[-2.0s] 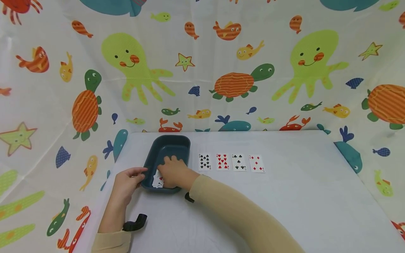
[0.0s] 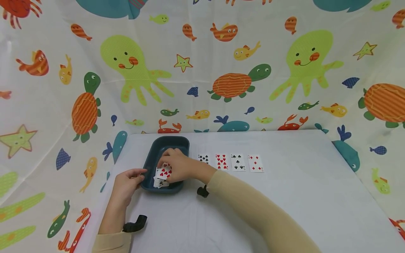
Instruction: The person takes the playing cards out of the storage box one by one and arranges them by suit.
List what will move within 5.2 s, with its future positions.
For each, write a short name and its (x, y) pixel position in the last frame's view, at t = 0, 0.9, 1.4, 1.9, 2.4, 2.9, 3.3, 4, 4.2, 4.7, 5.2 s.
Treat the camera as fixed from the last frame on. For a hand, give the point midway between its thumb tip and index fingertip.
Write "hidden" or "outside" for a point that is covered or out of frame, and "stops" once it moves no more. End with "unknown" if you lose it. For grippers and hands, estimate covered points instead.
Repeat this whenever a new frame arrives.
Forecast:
nine of hearts playing card: (165, 171) (201, 175) (221, 186) stops
right hand: (158, 176) (194, 181) (215, 192) (217, 196) (217, 191) (206, 182) (187, 177) (154, 173) (152, 173) stops

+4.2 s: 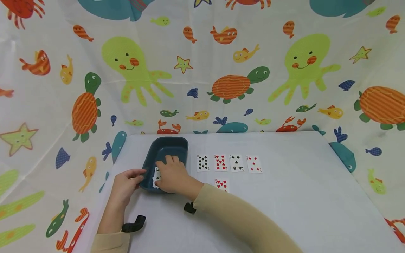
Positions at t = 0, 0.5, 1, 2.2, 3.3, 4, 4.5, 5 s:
nine of spades playing card: (159, 177) (159, 177) (159, 177) (157, 173) (179, 175) (201, 186) (201, 191) (201, 189)
right hand: (151, 173) (151, 175) (152, 176) (150, 173) (170, 178) (193, 189) (195, 195) (194, 194)

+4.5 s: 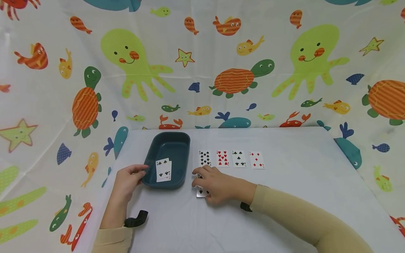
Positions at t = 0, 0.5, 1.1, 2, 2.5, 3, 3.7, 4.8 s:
four of clubs playing card: (163, 170) (163, 170) (163, 170) (163, 170) (163, 171) (163, 170) (162, 169) (173, 154)
right hand: (196, 192) (195, 190) (189, 186) (157, 165) (152, 164) (153, 167) (153, 167) (167, 155)

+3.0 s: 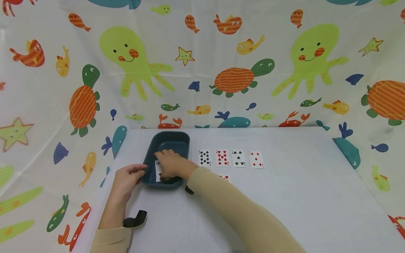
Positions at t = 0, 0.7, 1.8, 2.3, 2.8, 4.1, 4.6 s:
four of clubs playing card: (162, 170) (161, 169) (173, 154) (199, 164) (228, 175) (244, 183) (244, 183)
right hand: (152, 167) (152, 167) (166, 154) (191, 163) (223, 175) (236, 178) (214, 180)

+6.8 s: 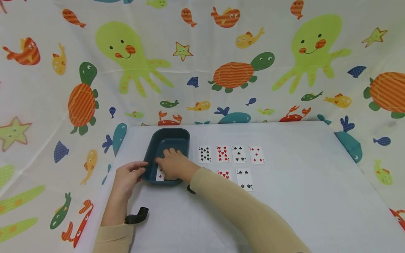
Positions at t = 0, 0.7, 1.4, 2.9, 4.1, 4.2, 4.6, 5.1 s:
six of diamonds playing card: (163, 170) (164, 171) (165, 172) (166, 171) (171, 161) (176, 161) (197, 163) (232, 169)
right hand: (155, 169) (156, 171) (157, 170) (157, 170) (163, 163) (167, 164) (188, 166) (223, 174)

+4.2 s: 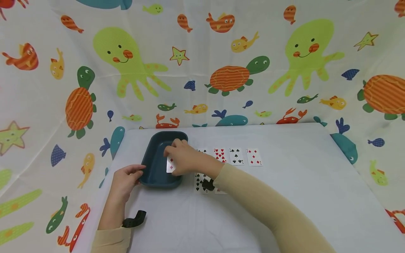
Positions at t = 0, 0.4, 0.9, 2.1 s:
six of diamonds playing card: (173, 164) (194, 165) (229, 171) (260, 182)
right hand: (164, 166) (185, 168) (220, 175) (252, 187)

